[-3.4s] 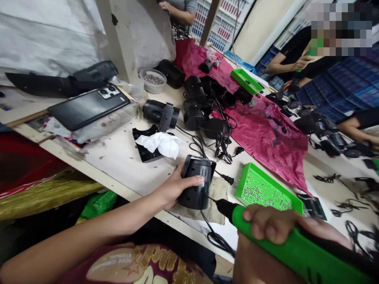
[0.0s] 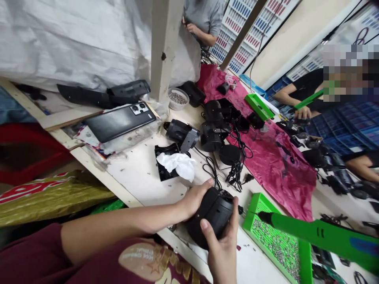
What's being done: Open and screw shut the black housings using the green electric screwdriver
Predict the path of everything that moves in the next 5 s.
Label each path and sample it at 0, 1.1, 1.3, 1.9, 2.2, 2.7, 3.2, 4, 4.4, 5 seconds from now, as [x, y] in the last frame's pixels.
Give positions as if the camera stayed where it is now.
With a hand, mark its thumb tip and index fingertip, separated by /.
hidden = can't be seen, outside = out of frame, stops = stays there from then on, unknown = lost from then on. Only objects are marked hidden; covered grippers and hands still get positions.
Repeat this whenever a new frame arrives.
green electric screwdriver: [323, 236] [336, 226] [356, 247] outside outside outside outside hidden outside outside
black housing with power cord: [212, 216] [214, 206] [214, 206] [212, 207] [212, 206] [213, 205] [214, 206] [214, 206] [220, 209] [217, 206]
left hand: [213, 179]/[215, 199] [220, 205]/[218, 192] [219, 207]/[215, 195] [219, 208]/[212, 190] [219, 204]/[210, 187] [220, 205]/[211, 188] [221, 206]/[213, 189] [222, 207]/[213, 190] [230, 212]/[223, 191] [226, 207]/[219, 190]
right hand: [206, 217]/[235, 201] [308, 217]/[322, 199] [323, 233]/[307, 208] outside/[370, 256] outside unknown

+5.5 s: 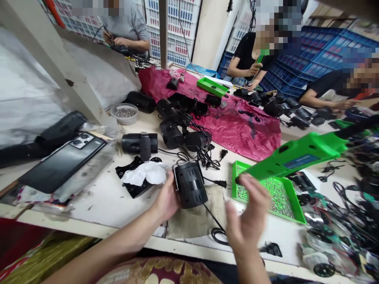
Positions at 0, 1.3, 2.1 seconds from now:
black housing with power cord: [190, 185] [191, 196] [180, 194]
left hand: [172, 170]/[187, 170] [177, 175]/[185, 187] [168, 167]/[185, 180]
right hand: [226, 200]/[248, 181] [186, 207]/[207, 178] [209, 197]/[215, 178]

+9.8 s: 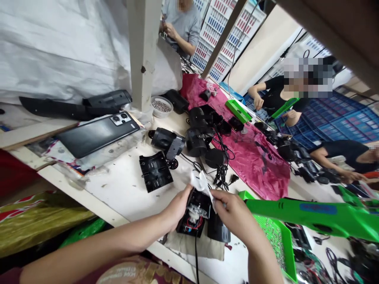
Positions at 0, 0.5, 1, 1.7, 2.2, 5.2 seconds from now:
black housing with power cord: [194, 213] [193, 216] [190, 219] hidden hidden [193, 209]
white tissue: [201, 184] [204, 194] [206, 202] [197, 189] [153, 161] [159, 168]
right hand: [214, 201]/[198, 194] [216, 220]/[209, 211] [192, 215]/[200, 218] [200, 206]/[195, 210] [155, 170]/[156, 168] [208, 216]/[201, 213]

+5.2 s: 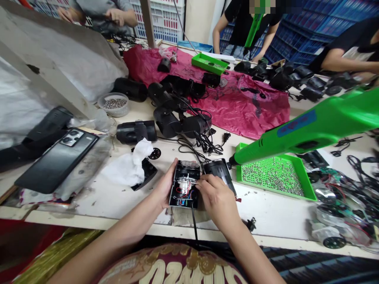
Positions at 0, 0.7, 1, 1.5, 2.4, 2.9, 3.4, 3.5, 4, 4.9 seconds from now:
black housing with power cord: [185, 185] [187, 185] [185, 185] [187, 182] [185, 185] [189, 183] [190, 182] stops
left hand: [185, 163]/[191, 163] [188, 196]/[180, 164] [191, 195]/[179, 162] [192, 192]/[178, 161] [176, 207]/[180, 201] [180, 205]/[186, 197] [185, 203]/[193, 199] stops
right hand: [201, 186]/[194, 186] [199, 188]/[201, 187] [195, 183]/[198, 187] [201, 185]/[195, 190] [209, 202]/[203, 200] [200, 211]/[199, 202] [214, 198]/[209, 197] [214, 197]/[209, 197] [209, 203]/[207, 198] [220, 196]/[216, 192]

